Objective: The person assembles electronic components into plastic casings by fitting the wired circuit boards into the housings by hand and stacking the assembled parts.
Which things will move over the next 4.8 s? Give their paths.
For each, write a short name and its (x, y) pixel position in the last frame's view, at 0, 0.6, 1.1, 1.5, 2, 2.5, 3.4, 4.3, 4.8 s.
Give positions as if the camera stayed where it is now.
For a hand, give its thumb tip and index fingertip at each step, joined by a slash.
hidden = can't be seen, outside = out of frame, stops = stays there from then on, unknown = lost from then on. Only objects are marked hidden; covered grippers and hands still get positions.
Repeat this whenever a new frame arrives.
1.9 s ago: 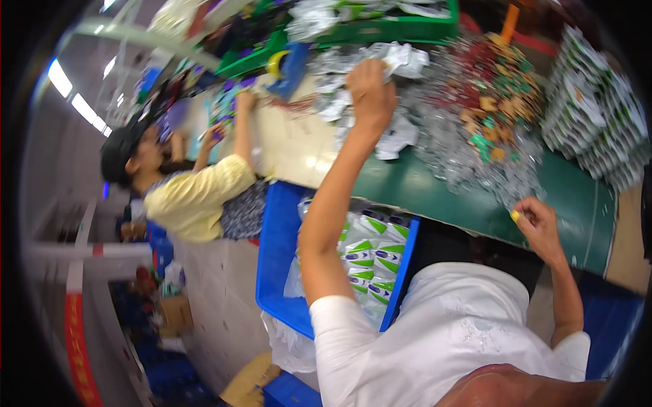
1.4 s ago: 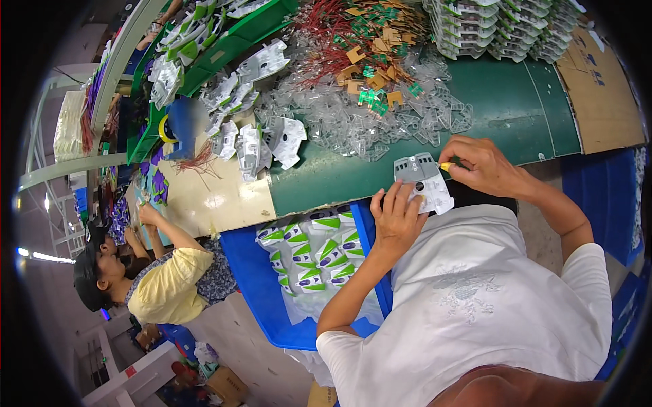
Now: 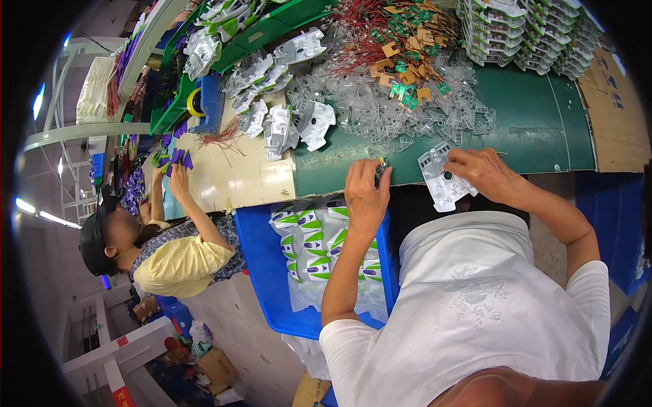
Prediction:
white plastic casing: (446, 177) (450, 182) (450, 183) (449, 179) (450, 180) (450, 176) outside outside outside
circuit board with red wires: (497, 154) hidden hidden hidden hidden (447, 186) hidden hidden hidden
clear plastic insert: (379, 159) (439, 153) (439, 153) (443, 153) (443, 153) (443, 152) hidden hidden hidden
left hand: (383, 170)/(377, 163) (429, 180)/(436, 163) (434, 173)/(434, 151) (434, 174)/(436, 145) (435, 174)/(446, 143) (433, 171)/(441, 140) (427, 164)/(431, 149) unknown
right hand: (466, 175)/(454, 169) (459, 170)/(455, 167) (451, 163)/(454, 156) (465, 184)/(465, 167) (479, 178)/(464, 172) (480, 184)/(471, 173) (519, 3)/outside (600, 359)/(592, 334) unknown

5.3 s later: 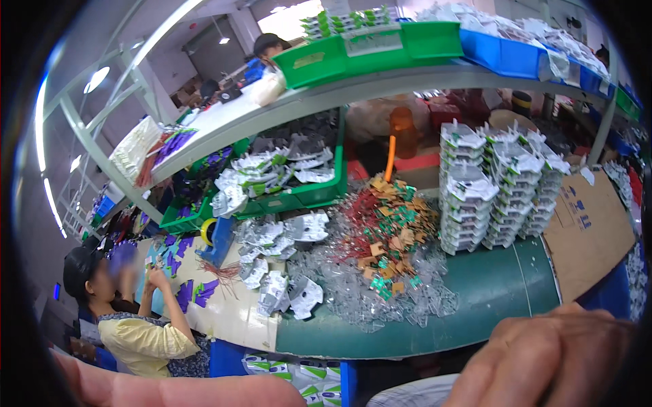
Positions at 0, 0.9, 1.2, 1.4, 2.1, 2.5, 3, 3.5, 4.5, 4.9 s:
circuit board with red wires: hidden hidden hidden hidden hidden (403, 237) (405, 226) (464, 331) (429, 332) (399, 343)

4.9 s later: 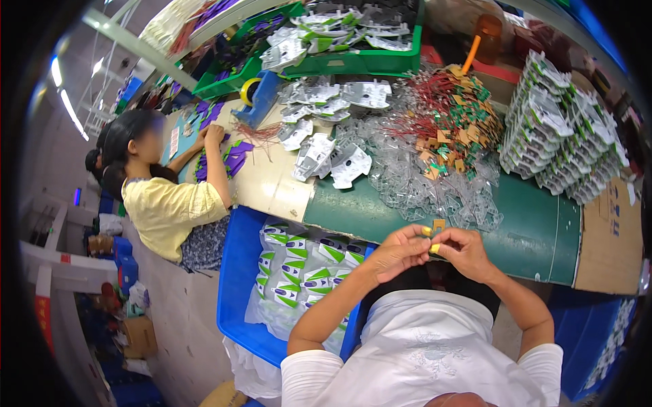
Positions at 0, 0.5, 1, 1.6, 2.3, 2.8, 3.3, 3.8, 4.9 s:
white plastic casing: (350, 165) (351, 169) (426, 251) (422, 255) (424, 259) (429, 260) (430, 254) (434, 255) (514, 168)
circuit board with red wires: (431, 243) (448, 247) (461, 248) (477, 250) (475, 240) (473, 235) (463, 258) (450, 282) hidden
clear plastic insert: hidden hidden hidden (392, 201) (395, 233) (425, 238) (425, 234) (429, 235) (502, 141)
left hand: (425, 242)/(429, 233) (349, 189)/(347, 182) (416, 276)/(417, 264) (384, 209)/(390, 198) (388, 251)/(390, 237) (409, 263)/(419, 250) (415, 252)/(421, 231) (417, 254)/(433, 228) (405, 235)/(407, 222)
right hand: (435, 248)/(432, 246) (449, 251)/(450, 248) (434, 258)/(437, 249) (437, 261)/(434, 255) (444, 261)/(431, 252) (438, 258)/(435, 254) (441, 256)/(441, 244) (454, 261)/(441, 257) (536, 187)/(540, 185)

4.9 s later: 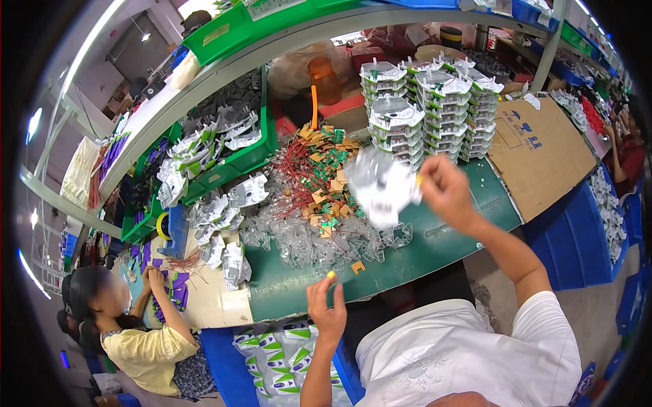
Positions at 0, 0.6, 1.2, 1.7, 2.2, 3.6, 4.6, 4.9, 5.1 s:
white plastic casing: (381, 185) (396, 106) stops
white plastic casing: (235, 265) (235, 265) (235, 265) (235, 265) (235, 265) (235, 265) (398, 281) stops
circuit board with red wires: hidden hidden (348, 207) (364, 248) (448, 280) (386, 268) (420, 251) (436, 253) (433, 249)
left hand: (338, 287)/(332, 277) (363, 283)/(359, 276) (363, 281)/(359, 275) (346, 277)/(344, 268) (369, 263)/(373, 251) (372, 276)/(373, 265) (390, 312)/(393, 304) (390, 308)/(396, 301) (378, 294)/(380, 286)
right hand: (420, 181)/(422, 176) (422, 119)/(425, 112) (358, 195)/(359, 196) (383, 229)/(382, 229) (422, 227)/(426, 268) (385, 271)/(378, 269) (414, 259)/(412, 252) (407, 279)/(402, 274) (412, 283)/(403, 278)

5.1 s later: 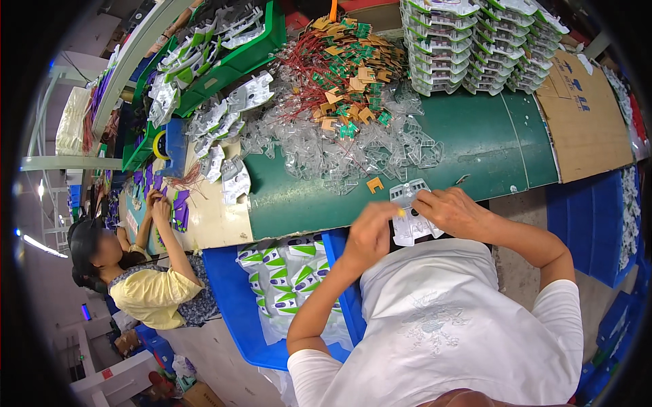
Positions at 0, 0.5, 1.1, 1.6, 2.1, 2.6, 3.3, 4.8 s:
white plastic casing: (414, 212) (426, 209) (431, 209) (428, 209) (425, 211) (427, 209) (431, 205) (430, 186)
circuit board with red wires: (461, 180) (477, 188) (481, 185) (479, 184) (470, 175) hidden hidden (423, 190)
clear plastic insert: hidden hidden (401, 160) (389, 189) (415, 186) (416, 184) (422, 180) (413, 165)
left hand: (392, 221)/(396, 213) (389, 187)/(392, 175) (398, 193)/(410, 178) (393, 208)/(393, 195) (400, 216)/(406, 198) (409, 210)/(415, 196) (416, 204)/(426, 169) (381, 189)/(379, 170)
right hand: (431, 214)/(423, 206) (445, 212)/(431, 203) (450, 212)/(437, 203) (445, 210)/(434, 203) (441, 207)/(427, 199) (433, 197)/(432, 191) (454, 200)/(449, 191) (465, 177)/(466, 168)

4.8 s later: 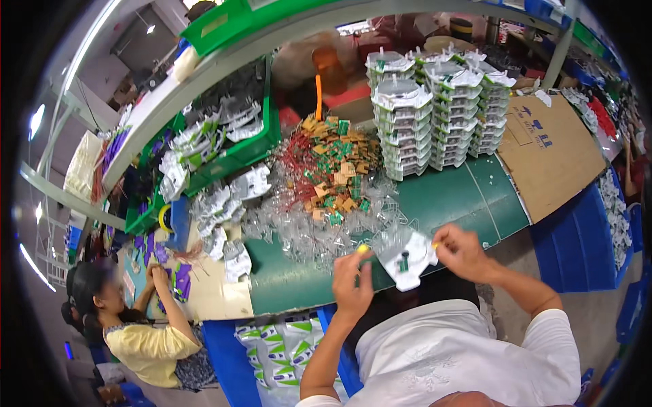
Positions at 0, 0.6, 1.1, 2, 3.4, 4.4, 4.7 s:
white plastic casing: (406, 257) (398, 81) (393, 90) stops
white plastic casing: (236, 260) (236, 260) (236, 260) (236, 260) (234, 257) (385, 277) (389, 278)
circuit board with red wires: hidden hidden (355, 270) (378, 257) (393, 240) (433, 254) hidden
left hand: (366, 266)/(363, 250) (376, 279)/(371, 262) (379, 276)/(376, 264) (345, 267)/(342, 260) (247, 272)/(239, 263) (388, 300)/(378, 285) (333, 273)/(330, 260)
right hand: (438, 244)/(438, 236) (428, 81)/(431, 73) (332, 244)/(336, 241) (370, 265)/(364, 256) (384, 248)/(384, 246) (406, 276)/(398, 272) (410, 273)/(400, 270)

